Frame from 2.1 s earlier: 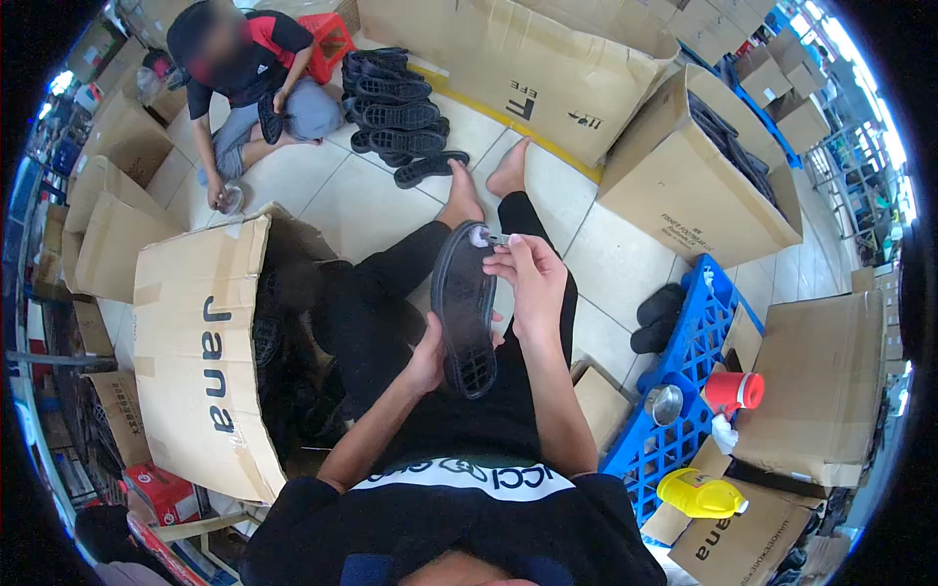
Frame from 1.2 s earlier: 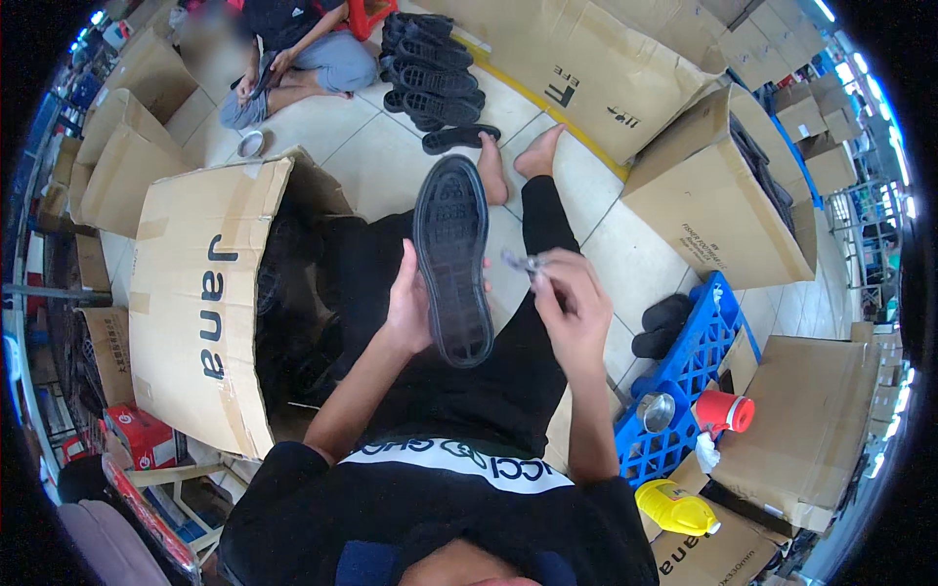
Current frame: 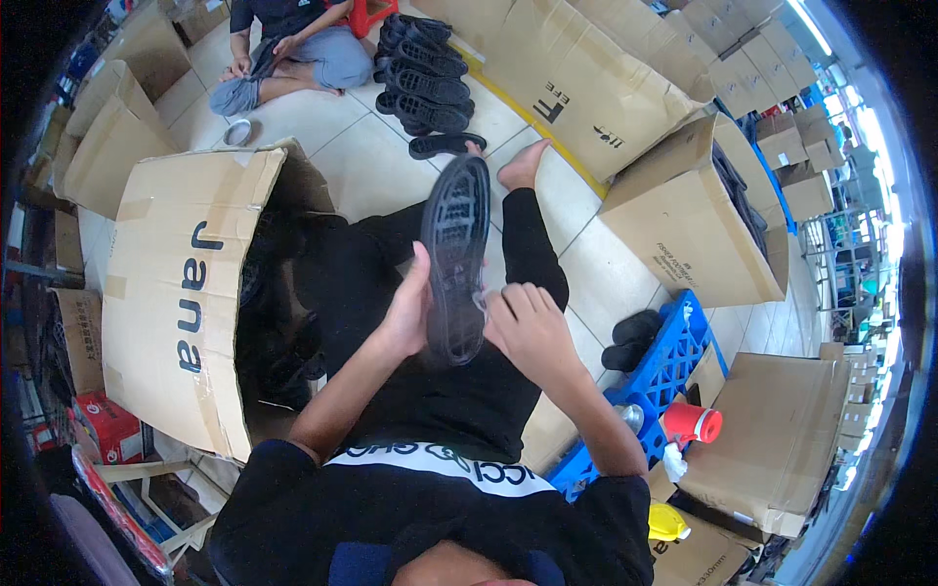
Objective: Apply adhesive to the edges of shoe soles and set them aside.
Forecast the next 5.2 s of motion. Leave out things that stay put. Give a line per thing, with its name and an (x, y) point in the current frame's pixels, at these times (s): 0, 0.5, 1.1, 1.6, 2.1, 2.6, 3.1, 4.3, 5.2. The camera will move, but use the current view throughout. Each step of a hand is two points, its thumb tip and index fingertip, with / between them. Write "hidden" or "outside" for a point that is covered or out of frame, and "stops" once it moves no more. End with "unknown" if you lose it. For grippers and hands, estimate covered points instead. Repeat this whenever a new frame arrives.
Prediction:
black shoe sole: (456, 261) (443, 243) (428, 241) (472, 252) (593, 274) stops
black shoe sole: hidden hidden hidden hidden hidden hidden hidden (336, 333) (407, 346)
metal clip glue swab: (482, 300) (481, 289) (466, 319) (535, 344) (578, 424) (579, 353) (599, 401) (535, 416) (611, 437)
left hand: (415, 239)/(476, 251) (391, 224)/(463, 223) (380, 219)/(449, 220) (458, 216)/(505, 235) (500, 241)/(501, 245) (295, 343)/(277, 321) (239, 301)/(225, 292) (337, 247)/(345, 258) (379, 319)/(426, 340)
right hand: (494, 318)/(497, 299) (495, 313)/(500, 298) (493, 342)/(486, 323) (552, 368)/(555, 356) (578, 437)/(575, 431) (582, 364)/(575, 364) (604, 408)/(600, 405) (539, 425)/(534, 423) (606, 439)/(605, 441)

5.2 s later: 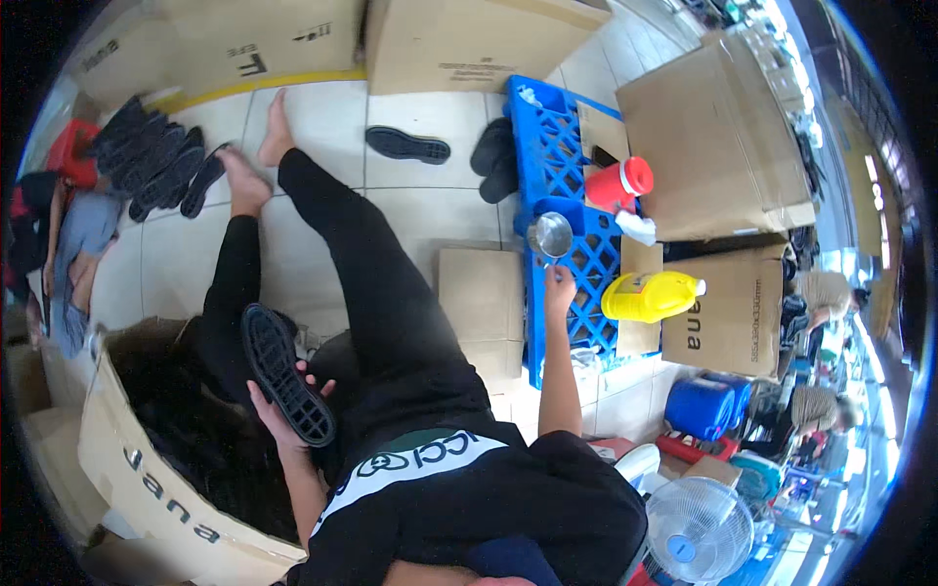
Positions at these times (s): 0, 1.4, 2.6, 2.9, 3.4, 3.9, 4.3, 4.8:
black shoe sole: (287, 375) (319, 311) (299, 304) (269, 310) (311, 304) (297, 297) (267, 297) (274, 296)
metal clip glue swab: (551, 259) (526, 194) (283, 343) (316, 362) (229, 250) (267, 268) (319, 342) (244, 345)
left hand: (250, 380)/(295, 356) (266, 326)/(317, 296) (245, 343)/(289, 300) (216, 350)/(256, 297) (245, 341)/(302, 296) (239, 342)/(284, 294) (210, 345)/(250, 290) (217, 342)/(254, 296)
right hand: (548, 265)/(549, 266) (536, 206)/(531, 204) (296, 333)/(293, 323) (325, 349)/(320, 342) (262, 254)/(245, 245) (286, 273)/(279, 261) (349, 347)/(334, 340) (291, 348)/(268, 344)

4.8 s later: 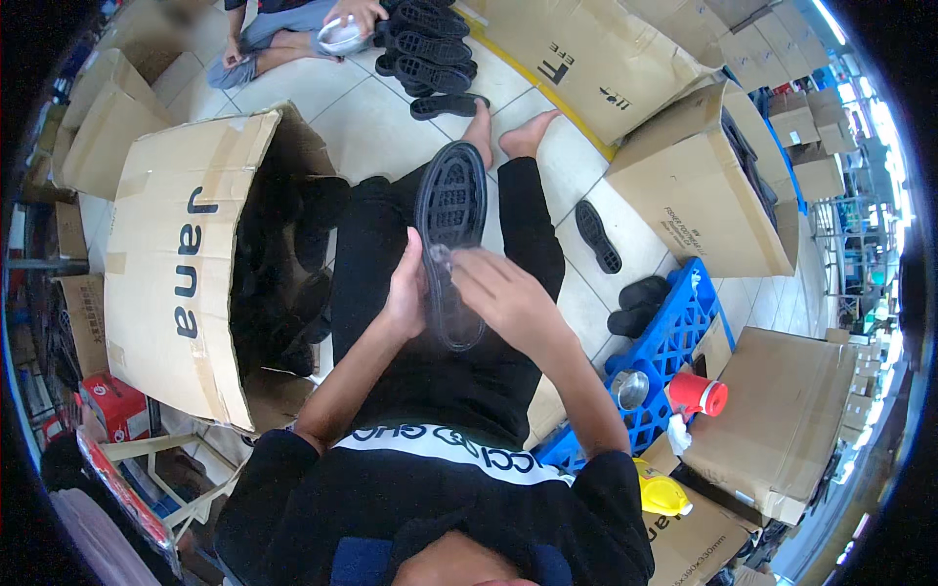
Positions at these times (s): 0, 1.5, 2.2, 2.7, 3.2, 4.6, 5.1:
black shoe sole: (451, 243) (562, 200) stops
metal clip glue swab: (444, 258) (529, 317) (533, 311) (571, 342) (610, 450) (594, 431) (594, 430)
small white-coated glue bowl: (342, 35) (342, 35) (369, 49) (495, 160) (654, 327) (679, 360) (673, 363)
left hand: (406, 227)/(464, 232) (417, 99)/(405, 100) (378, 66)/(374, 67) (469, 173)/(471, 168) (612, 304)/(609, 299) (659, 351)/(654, 344) (654, 354)/(650, 347)
right hand: (475, 298)/(466, 278) (540, 329)/(534, 328) (546, 321)/(539, 320) (578, 360)/(573, 358) (604, 457)/(605, 452) (592, 439)/(592, 436) (592, 438)/(590, 435)

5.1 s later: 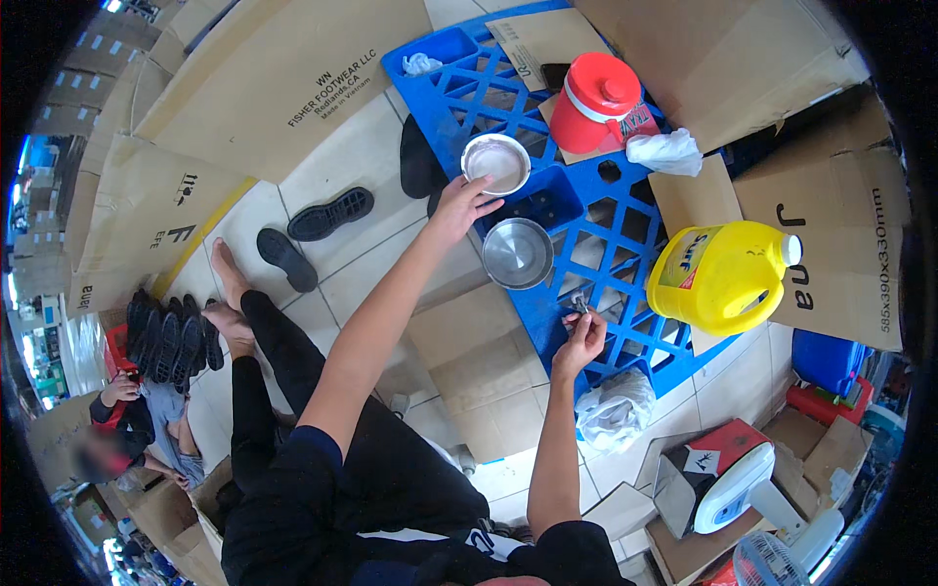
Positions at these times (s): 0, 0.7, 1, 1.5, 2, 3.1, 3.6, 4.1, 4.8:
metal clip glue swab: (580, 305) (580, 303) (580, 302) (585, 295) hidden hidden hidden (590, 265) (472, 346)
metal clip glue swab: (132, 519) (132, 519) (132, 519) (132, 519) (132, 519) (172, 495) (453, 372) (561, 293) (570, 298)
left hand: (489, 177)/(488, 171) (478, 174)/(476, 175) (472, 177)/(468, 181) (380, 304)/(381, 285) (225, 491)/(216, 479) (234, 560)/(223, 545) (245, 529)/(238, 507) (280, 547)/(262, 531) outside/(310, 583)
right hand: (589, 315)/(586, 311) (588, 313)/(586, 309) (589, 312)/(587, 308) (600, 303)/(593, 301) (408, 305)/(397, 299) (188, 452)/(188, 454) (493, 338)/(492, 331) (578, 283)/(584, 282) (483, 357)/(479, 352)

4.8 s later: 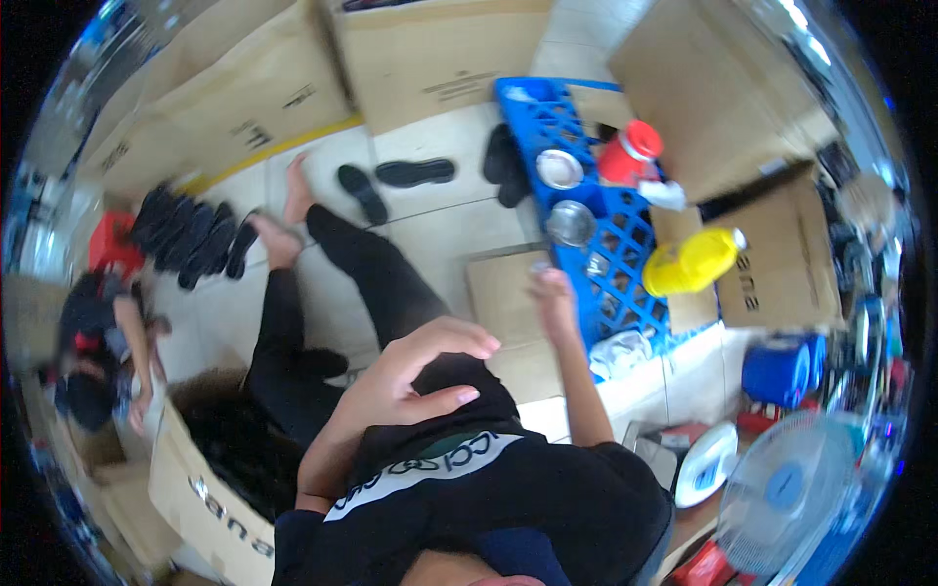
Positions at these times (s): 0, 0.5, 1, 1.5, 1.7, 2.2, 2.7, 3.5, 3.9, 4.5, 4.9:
metal clip glue swab: (541, 270) (418, 295) (429, 288) (479, 280) (494, 277) (447, 284) (448, 291) (429, 278) (469, 226) (439, 230) (448, 223)
left hand: (470, 391)/(485, 354) (651, 401)/(672, 375) (644, 424)/(697, 456) (480, 375)/(515, 310) (374, 303)/(412, 289) (390, 315)/(414, 322) (414, 365)/(420, 344) (344, 338)/(358, 347) (318, 389)/(325, 397) (270, 407)/(288, 401) (256, 431)/(270, 427)
right hand: (549, 278)/(544, 276) (425, 304)/(413, 300) (430, 299)/(427, 293) (464, 305)/(456, 292) (495, 288)/(487, 282) (445, 290)/(434, 285) (446, 304)/(438, 293) (430, 286)/(422, 276) (475, 224)/(473, 229) (280, 192)/(299, 159) (282, 204)/(288, 175)

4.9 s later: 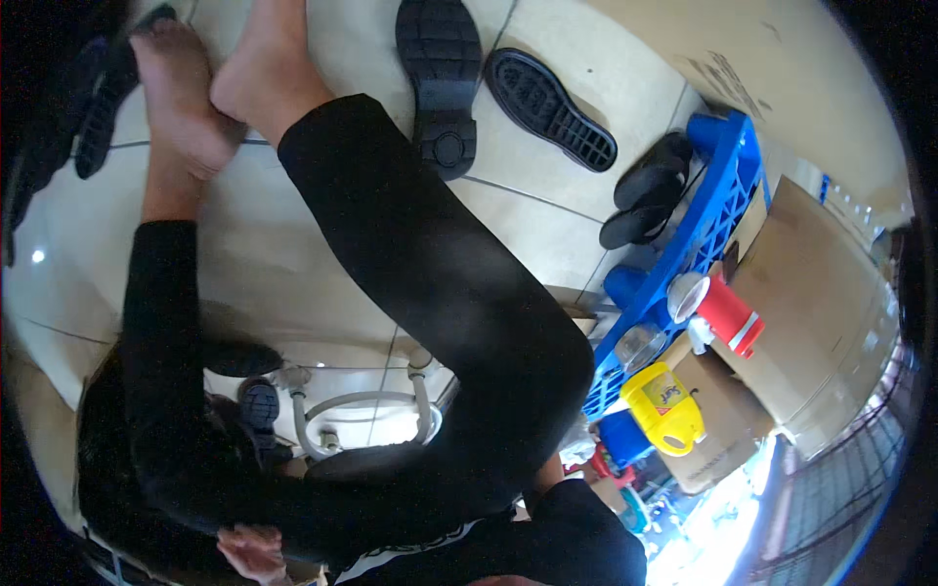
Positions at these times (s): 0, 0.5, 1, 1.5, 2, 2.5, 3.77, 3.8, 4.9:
black shoe sole: hidden hidden hidden hidden hidden hidden (243, 525) (248, 522) (308, 543)
metal clip glue swab: (566, 322) (604, 372) (641, 423) (548, 447) (551, 423) (528, 441) hidden hidden (481, 483)
left hand: (212, 541)/(225, 531) (210, 529)/(205, 477) (292, 553)/(292, 518) outside/(434, 568) (253, 441)/(223, 438) (248, 416)/(215, 408) (224, 558)/(225, 503) (227, 551)/(237, 493) (270, 568)/(324, 514)
right hand: (221, 25)/outside (451, 242)/(449, 217) (631, 422)/(632, 420) (538, 445)/(528, 448) (538, 420)/(525, 424) (517, 442)/(502, 443) (463, 438)/(432, 417) (474, 438)/(443, 416) (515, 486)/(489, 483)

